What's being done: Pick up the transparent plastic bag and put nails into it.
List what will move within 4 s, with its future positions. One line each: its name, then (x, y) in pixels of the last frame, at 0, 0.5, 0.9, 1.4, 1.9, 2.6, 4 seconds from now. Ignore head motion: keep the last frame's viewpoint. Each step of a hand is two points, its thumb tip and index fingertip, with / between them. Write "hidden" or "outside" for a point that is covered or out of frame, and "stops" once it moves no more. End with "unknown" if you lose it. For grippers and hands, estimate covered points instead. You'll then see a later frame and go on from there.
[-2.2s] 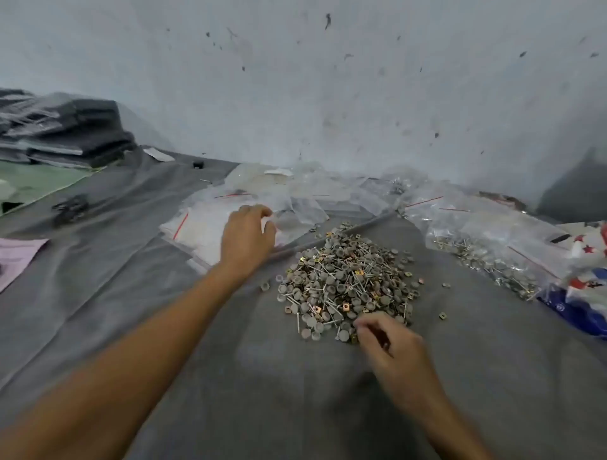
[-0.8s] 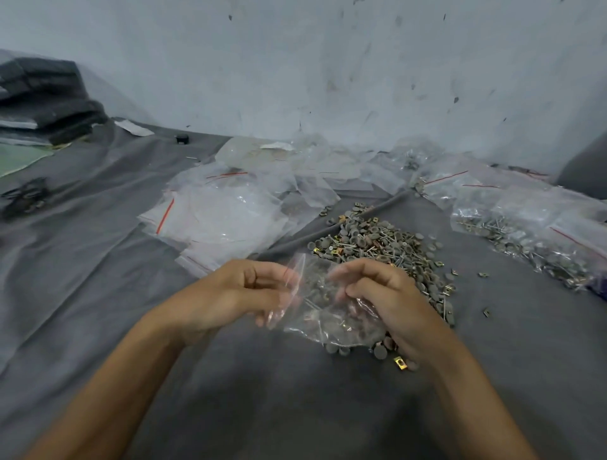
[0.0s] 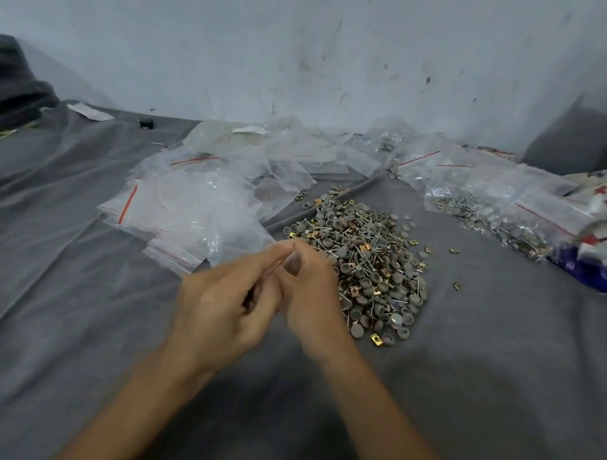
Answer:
small transparent plastic bag: (287, 263) (252, 266) (261, 261) (271, 255) (277, 263) (273, 264) (280, 266)
left hand: (269, 269)/(287, 243) (260, 266)/(273, 245) (258, 264)/(262, 238) (265, 255)/(266, 258) (263, 253)/(270, 248) (265, 257)/(274, 248) (267, 257)/(275, 248)
right hand: (268, 265)/(265, 261) (339, 252)/(327, 244) (334, 257)/(339, 255) (269, 274)/(270, 268) (344, 250)/(343, 250) (277, 260)/(281, 259) (335, 253)/(330, 252)

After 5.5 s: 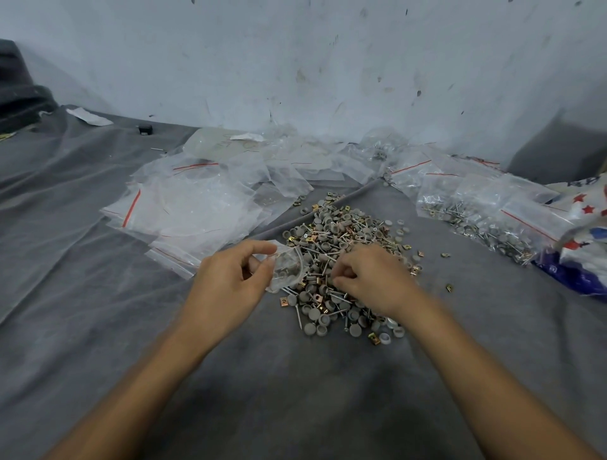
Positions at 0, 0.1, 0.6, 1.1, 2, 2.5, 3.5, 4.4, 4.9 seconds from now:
left hand: (271, 257)/(279, 248) (270, 258)/(279, 248) (272, 257)/(279, 247) (269, 256)/(277, 247) (270, 255)/(279, 246) (270, 254)/(278, 246) (264, 252)/(277, 243) (266, 250)/(277, 229) (267, 240)/(274, 230)
right hand: (331, 277)/(331, 277) (329, 274)/(330, 275) (316, 256)/(316, 260) (319, 238)/(322, 246) (321, 269)/(311, 259) (323, 254)/(319, 255) (284, 255)/(287, 247) (349, 284)/(344, 281) (336, 313)/(344, 316)

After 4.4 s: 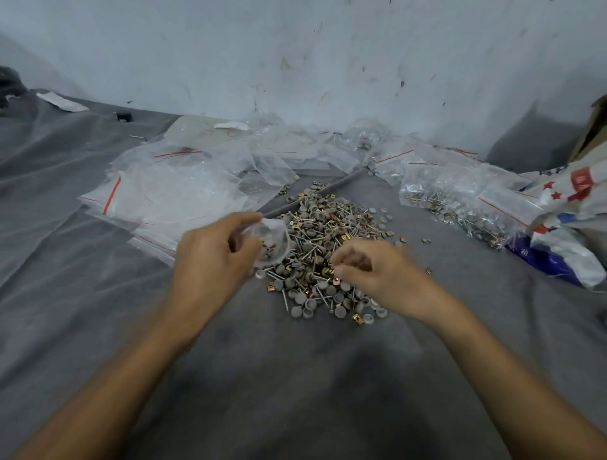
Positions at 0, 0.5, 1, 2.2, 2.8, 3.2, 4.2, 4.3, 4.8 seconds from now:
small transparent plastic bag: (269, 242) (265, 245) (268, 256) (270, 254) (268, 255) (268, 254) (268, 258) stops
left hand: (252, 234)/(262, 214) (253, 224)/(260, 215) (258, 240)/(267, 233) stops
right hand: (334, 267)/(330, 264) (322, 296)/(329, 299) (273, 263)/(281, 263) (335, 249)/(338, 257) (306, 236)/(308, 241) (341, 244)/(353, 252) (279, 259)/(278, 257) (305, 249)/(306, 249) (340, 251)/(342, 244)

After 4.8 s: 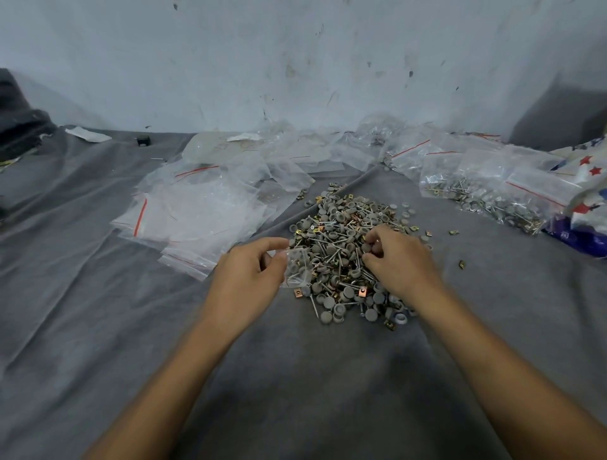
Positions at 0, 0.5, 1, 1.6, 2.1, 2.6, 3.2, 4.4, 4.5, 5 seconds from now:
right hand: (364, 252)/(366, 244) (365, 255)/(363, 250) (368, 262)/(363, 264) (373, 267)/(372, 271) (304, 256)/(304, 258) (353, 246)/(361, 252) (356, 263)/(368, 266) (296, 254)/(305, 249) (286, 263)/(294, 256) (362, 283)/(357, 279)

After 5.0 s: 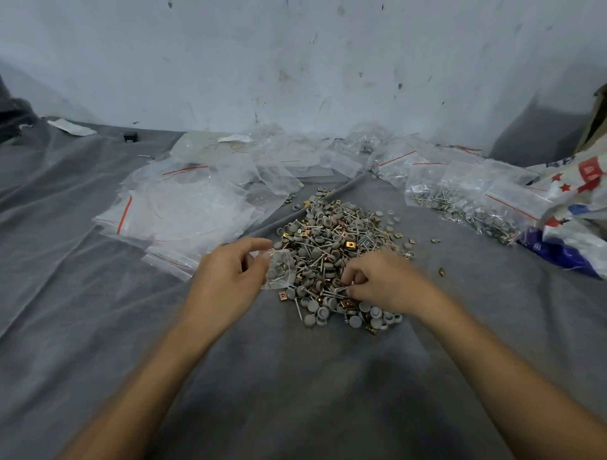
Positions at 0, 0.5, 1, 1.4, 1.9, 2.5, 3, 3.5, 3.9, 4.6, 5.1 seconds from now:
left hand: (265, 250)/(274, 242) (264, 251)/(275, 243) (263, 248)/(272, 239) (266, 250)/(274, 241) (261, 247)/(270, 239) (261, 246)/(270, 237) (260, 247)/(269, 239) (252, 243)/(263, 234) (259, 242)/(268, 233) stops
right hand: (346, 287)/(341, 283) (337, 286)/(337, 283) (346, 275)/(350, 283) (300, 265)/(298, 265) (346, 276)/(343, 278) (343, 278)/(345, 286) (273, 254)/(285, 268) (277, 290)/(277, 279) (305, 258)/(296, 257) (346, 245)/(344, 236) (343, 250)/(337, 243)

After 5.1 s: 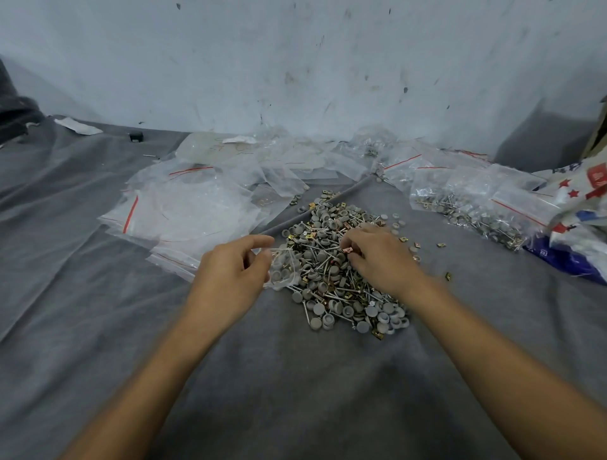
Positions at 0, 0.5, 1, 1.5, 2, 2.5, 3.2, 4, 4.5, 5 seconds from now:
small transparent plastic bag: (282, 268) (282, 268) (281, 268) (282, 268) (282, 269) (275, 271) (282, 269) (281, 268) (277, 269) (285, 250)
left hand: (264, 247)/(274, 237) (266, 248)/(275, 238) (264, 248)/(274, 238) (264, 247)/(274, 239) (267, 247)/(277, 239) (267, 246)/(276, 237) (266, 247)/(277, 240) (265, 246)/(274, 237) (268, 248)/(278, 238) (281, 244)/(277, 224)
right hand: (349, 252)/(343, 246) (308, 260)/(307, 261) (331, 263)/(332, 263) (378, 277)/(391, 277) (346, 259)/(353, 255) (281, 259)/(265, 259) (337, 263)/(337, 266) (394, 279)/(385, 280) (277, 268)/(287, 262) (299, 218)/(286, 217)

